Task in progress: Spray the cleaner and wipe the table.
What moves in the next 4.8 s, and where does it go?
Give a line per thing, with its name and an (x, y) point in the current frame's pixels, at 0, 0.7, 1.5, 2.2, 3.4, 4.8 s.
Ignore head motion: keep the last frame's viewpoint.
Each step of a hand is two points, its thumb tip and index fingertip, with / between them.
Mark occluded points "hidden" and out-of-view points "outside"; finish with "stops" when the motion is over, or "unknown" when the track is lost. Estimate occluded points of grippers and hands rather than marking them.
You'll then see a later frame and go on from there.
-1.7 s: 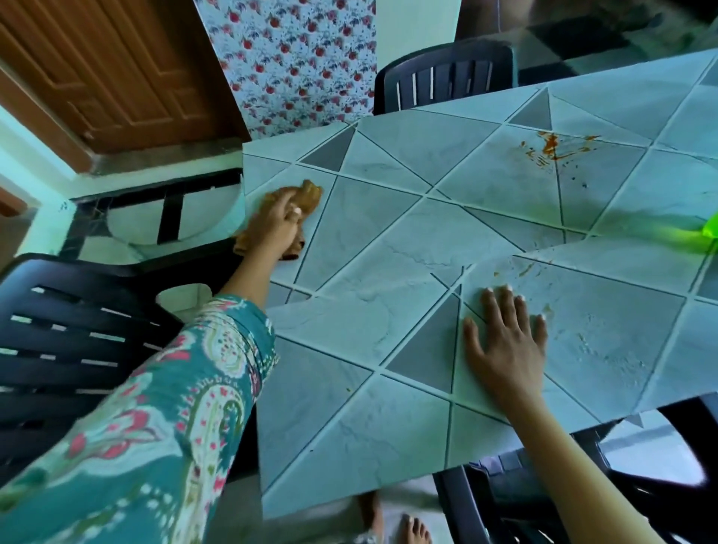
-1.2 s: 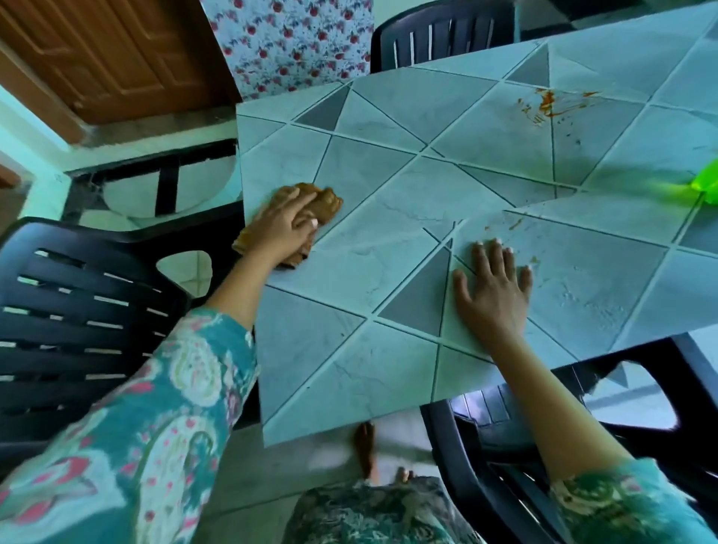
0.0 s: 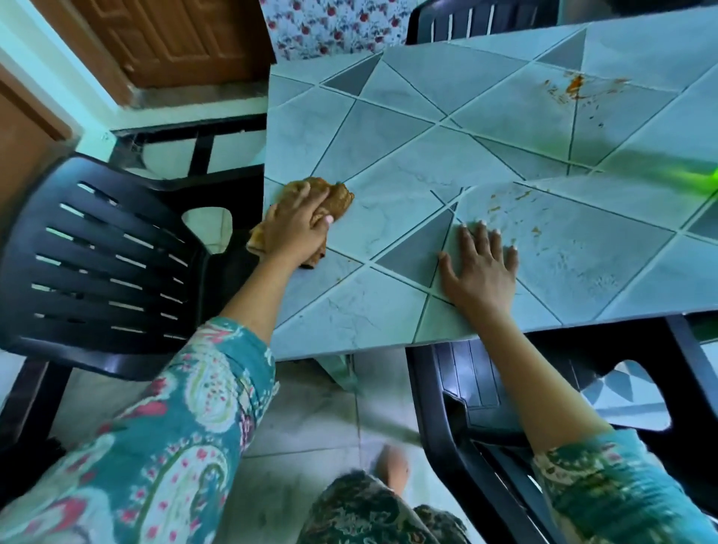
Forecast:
orange-brown cleaning cloth: (301, 219) (340, 312) (284, 304) (364, 246) (442, 178) (472, 198)
left hand: (326, 217)/(324, 188) (364, 326)/(382, 291) (316, 294)/(300, 266) (383, 245)/(373, 214) (464, 182)/(461, 152) (500, 207)/(502, 186)
right hand: (444, 253)/(466, 226) (443, 253)/(464, 227) (479, 259)/(483, 226) (527, 250)/(535, 222) (544, 218)/(554, 194) (610, 247)/(620, 221)

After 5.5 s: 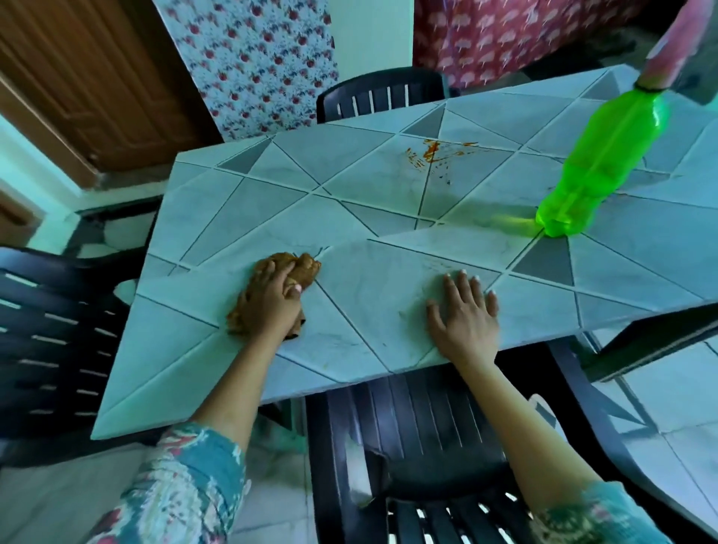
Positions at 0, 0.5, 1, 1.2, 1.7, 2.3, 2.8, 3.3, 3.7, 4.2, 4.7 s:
orange-brown cleaning cloth: (275, 292) (260, 354) (321, 373) (213, 398) (355, 342) (364, 379) (446, 338) (415, 306) (397, 302) (586, 386) outside
left hand: (294, 287)/(289, 263) (280, 344)/(271, 313) (345, 377)/(343, 340) (229, 392)/(223, 355) (374, 345)/(377, 312) (380, 373)/(381, 338) (453, 344)/(450, 309) (419, 299)/(400, 270) (388, 304)/(386, 268) (540, 379)/(539, 341) (649, 317)/(590, 309)
right hand: (431, 302)/(449, 274) (434, 316)/(436, 283) (440, 326)/(440, 291) (436, 326)/(438, 293) (434, 326)/(438, 290) (449, 321)/(448, 291) (529, 308)/(523, 275) (555, 300)/(535, 274) (561, 300)/(536, 266) (587, 303)/(562, 273) (704, 254)/(666, 214)

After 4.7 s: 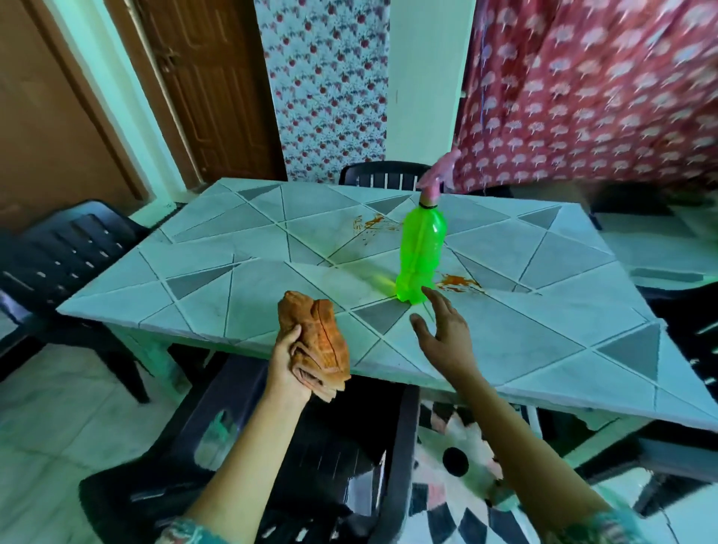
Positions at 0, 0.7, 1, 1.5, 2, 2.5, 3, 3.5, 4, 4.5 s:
orange-brown cleaning cloth: (314, 342) (331, 255) (322, 250) (257, 301) (264, 302) stops
green spray bottle with pink nozzle: (422, 241) (421, 247) (413, 251) (386, 244) (376, 268) (381, 274) (434, 286) (487, 294) (527, 298) (410, 310)
left hand: (309, 319)/(314, 318) (321, 243)/(328, 237) (315, 240)/(316, 233) (278, 304)/(266, 280) (337, 223)/(331, 214) (343, 260)/(334, 258) (345, 250)/(332, 242) (368, 260)/(355, 247) (370, 261)/(356, 250) (340, 268)/(328, 254)
right hand: (412, 316)/(422, 289) (424, 170)/(440, 169) (413, 167)/(415, 177) (383, 169)/(385, 168) (371, 188)/(372, 189) (375, 204)/(374, 197) (429, 208)/(426, 210) (499, 216)/(502, 213) (567, 232)/(567, 228) (410, 225)/(406, 220)

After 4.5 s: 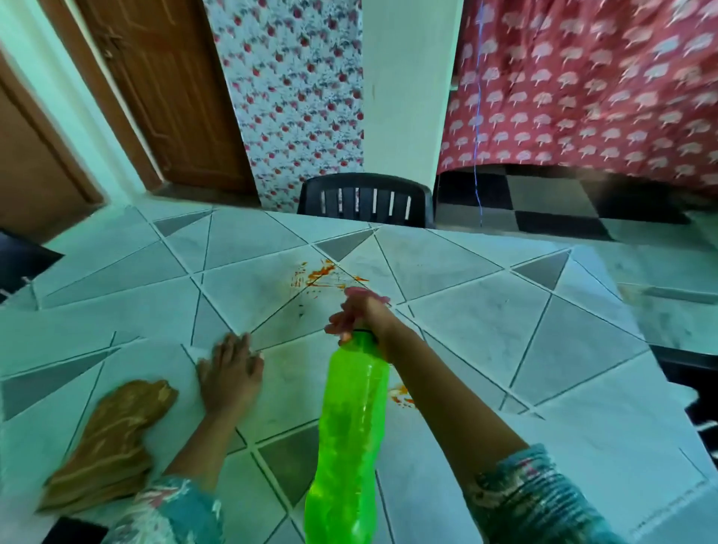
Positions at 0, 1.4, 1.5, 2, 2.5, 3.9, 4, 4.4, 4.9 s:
green spray bottle with pink nozzle: (351, 426) outside (502, 536) (342, 539) outside outside outside outside outside
left hand: (257, 357)/(245, 334) (323, 374)/(312, 349) (308, 375)/(296, 349) (230, 407)/(215, 383) (254, 408)/(242, 384) (229, 503)/(206, 460) stops
right hand: (347, 311)/(341, 306) (583, 402)/(581, 412) (529, 384)/(526, 395) (317, 409)/(304, 398) (463, 439)/(459, 437) outside/(288, 508) outside/(282, 514) outside/(433, 529) outside

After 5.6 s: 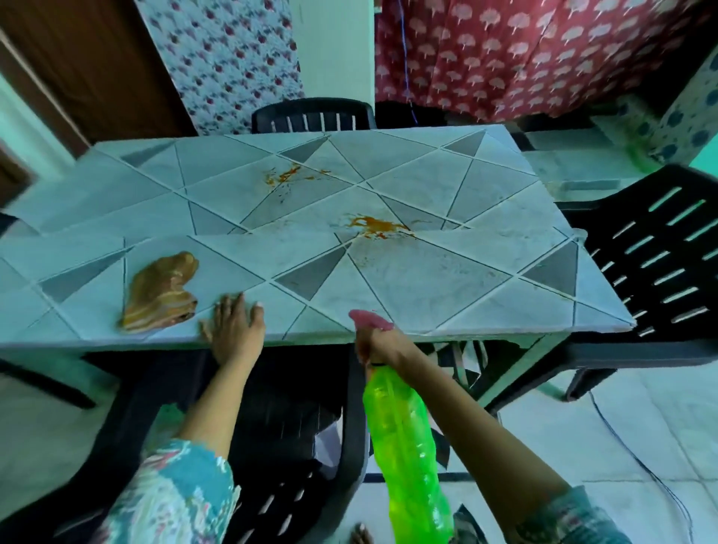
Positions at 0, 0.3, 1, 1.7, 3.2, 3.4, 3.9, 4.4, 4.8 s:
orange-brown cleaning cloth: (159, 293) (159, 293) (159, 293) (159, 293) (175, 286) (230, 244) (221, 237) (225, 238) (286, 229)
green spray bottle with pink nozzle: (402, 440) (393, 441) (425, 383) (116, 173) (91, 192) stops
left hand: (255, 304)/(239, 292) (248, 303)/(239, 295) (250, 270)/(253, 263) (23, 228)/(35, 225) (181, 282)/(174, 249) (229, 242)/(220, 218) (233, 227)/(214, 207) (243, 226)/(225, 214) (299, 227)/(292, 208)
right hand: (354, 340)/(345, 319) (341, 341)/(327, 322) (389, 258)/(377, 238) (9, 78)/(8, 75) (246, 194)/(248, 175) (329, 201)/(333, 185) (345, 192)/(354, 170) stops

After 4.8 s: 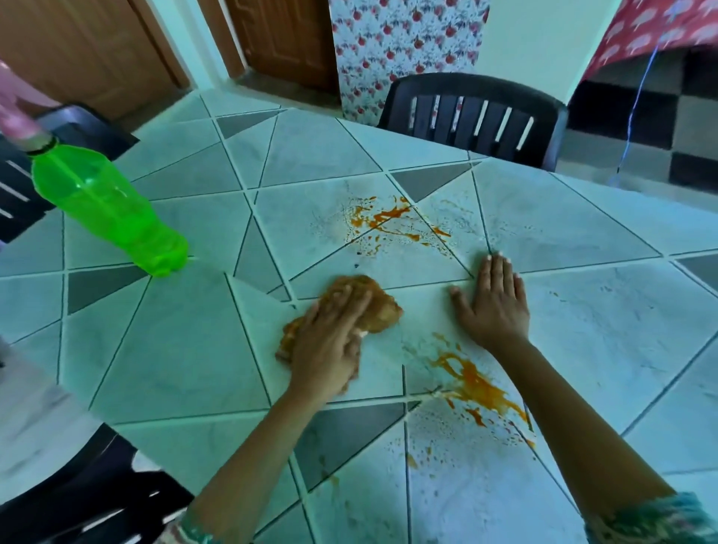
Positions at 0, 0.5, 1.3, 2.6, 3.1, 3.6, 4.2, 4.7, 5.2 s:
orange-brown cleaning cloth: (340, 325) (364, 287) (285, 216) (381, 266) (360, 272) (357, 241) (373, 217) (424, 209) (422, 220)
left hand: (358, 333)/(363, 292) (379, 301)/(386, 263) (299, 207)/(287, 184) (400, 278)/(398, 249) (377, 282)/(379, 251) (375, 241)/(375, 215) (388, 219)/(392, 192) (440, 214)/(450, 186) (435, 220)/(439, 191)
right hand: (456, 284)/(492, 255) (454, 268)/(491, 242) (452, 269)/(489, 242) (455, 263)/(492, 237) (458, 263)/(492, 236) (466, 236)/(495, 212) stops

